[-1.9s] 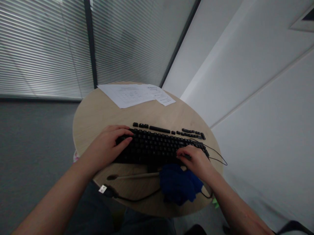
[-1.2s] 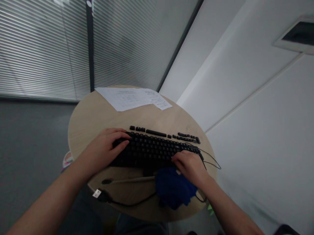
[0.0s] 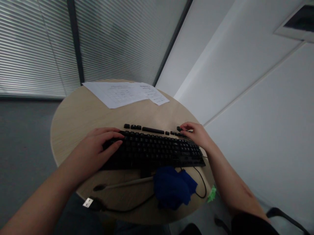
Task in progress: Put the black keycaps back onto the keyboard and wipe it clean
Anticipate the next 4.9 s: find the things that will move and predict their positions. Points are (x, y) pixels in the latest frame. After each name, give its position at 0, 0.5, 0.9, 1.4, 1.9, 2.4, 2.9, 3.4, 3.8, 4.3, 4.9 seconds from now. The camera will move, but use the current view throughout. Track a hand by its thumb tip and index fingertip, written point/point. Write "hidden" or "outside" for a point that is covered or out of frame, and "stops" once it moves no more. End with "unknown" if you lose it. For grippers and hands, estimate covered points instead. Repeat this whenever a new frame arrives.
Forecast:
small black keycap: (179, 129) (178, 157) (177, 156) (178, 155) (177, 156) (177, 156) (177, 157) (176, 157) (175, 158) hidden hidden
right hand: (181, 131)/(180, 129) (181, 159)/(175, 158) (180, 158)/(175, 157) (181, 157)/(175, 156) (181, 157)/(175, 157) (182, 157)/(175, 158) (183, 158)/(176, 159) (182, 161)/(174, 160) (184, 165)/(172, 159) (196, 163)/(186, 155) (186, 165)/(174, 156)

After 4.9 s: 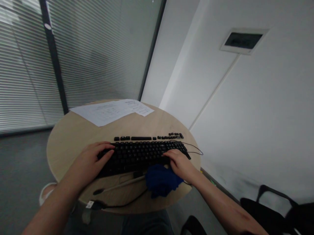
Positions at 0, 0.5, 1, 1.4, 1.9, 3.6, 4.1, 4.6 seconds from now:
small black keycap: (170, 134) (170, 134) (170, 134) (170, 134) (172, 131) (175, 151) stops
right hand: (174, 162)/(162, 157) (175, 154)/(164, 153) (179, 131)/(176, 130) (173, 134)/(170, 133) (173, 134)/(171, 132) (178, 154)/(174, 155) (178, 154)/(175, 154) (179, 151)/(176, 155)

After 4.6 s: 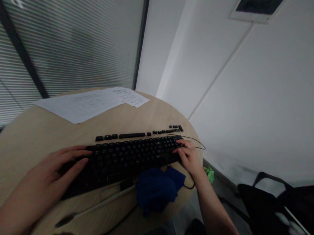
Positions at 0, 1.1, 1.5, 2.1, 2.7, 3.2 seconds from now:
small black keycap: (171, 127) (169, 125) (179, 136) (182, 150) (181, 149) (181, 147)
right hand: (178, 150)/(173, 154) (170, 126)/(170, 125) (181, 138)/(179, 136) (182, 153)/(180, 152) (183, 152)/(182, 154) (186, 149)/(183, 151)

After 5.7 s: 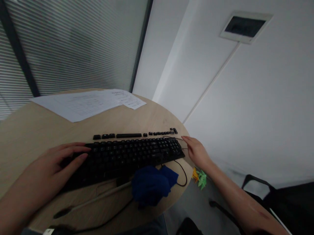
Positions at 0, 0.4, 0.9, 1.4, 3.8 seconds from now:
small black keycap: (171, 129) (171, 129) (171, 128) (182, 147) hidden
right hand: (188, 147)/(179, 138) (176, 128)/(174, 126) (172, 128)/(170, 127) (184, 149)/(180, 149) (177, 128)/(177, 129)

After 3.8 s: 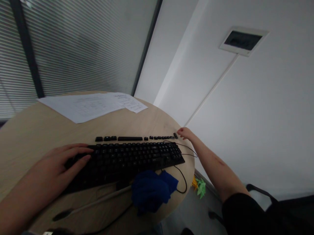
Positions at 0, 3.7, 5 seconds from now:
long black keycap: (176, 135) (183, 158) hidden
left hand: (88, 158)/(91, 154) (88, 158)/(91, 155) (98, 142)/(99, 142)
right hand: (178, 133)/(178, 134) (189, 162)/(184, 155) (150, 142)/(143, 146)

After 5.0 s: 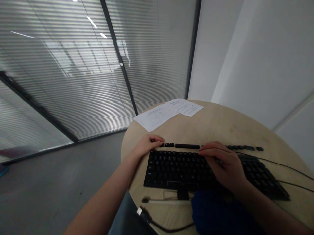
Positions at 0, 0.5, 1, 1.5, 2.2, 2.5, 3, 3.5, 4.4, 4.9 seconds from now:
wide black keycap: (161, 144) (154, 141) (148, 179) (148, 182) (148, 183) (148, 183) (148, 183) (148, 182) stops
left hand: (162, 144)/(163, 143) (161, 144)/(161, 143) (147, 183)/(147, 181) (147, 186)/(149, 183) (147, 186)/(150, 184) (147, 186)/(151, 183) (147, 186)/(151, 184) (146, 183)/(147, 180) (147, 185)/(150, 182) (146, 185)/(150, 183)
right hand: (206, 153)/(198, 157) (216, 144)/(210, 146) (208, 147)/(203, 149) (209, 146)/(204, 148) unknown

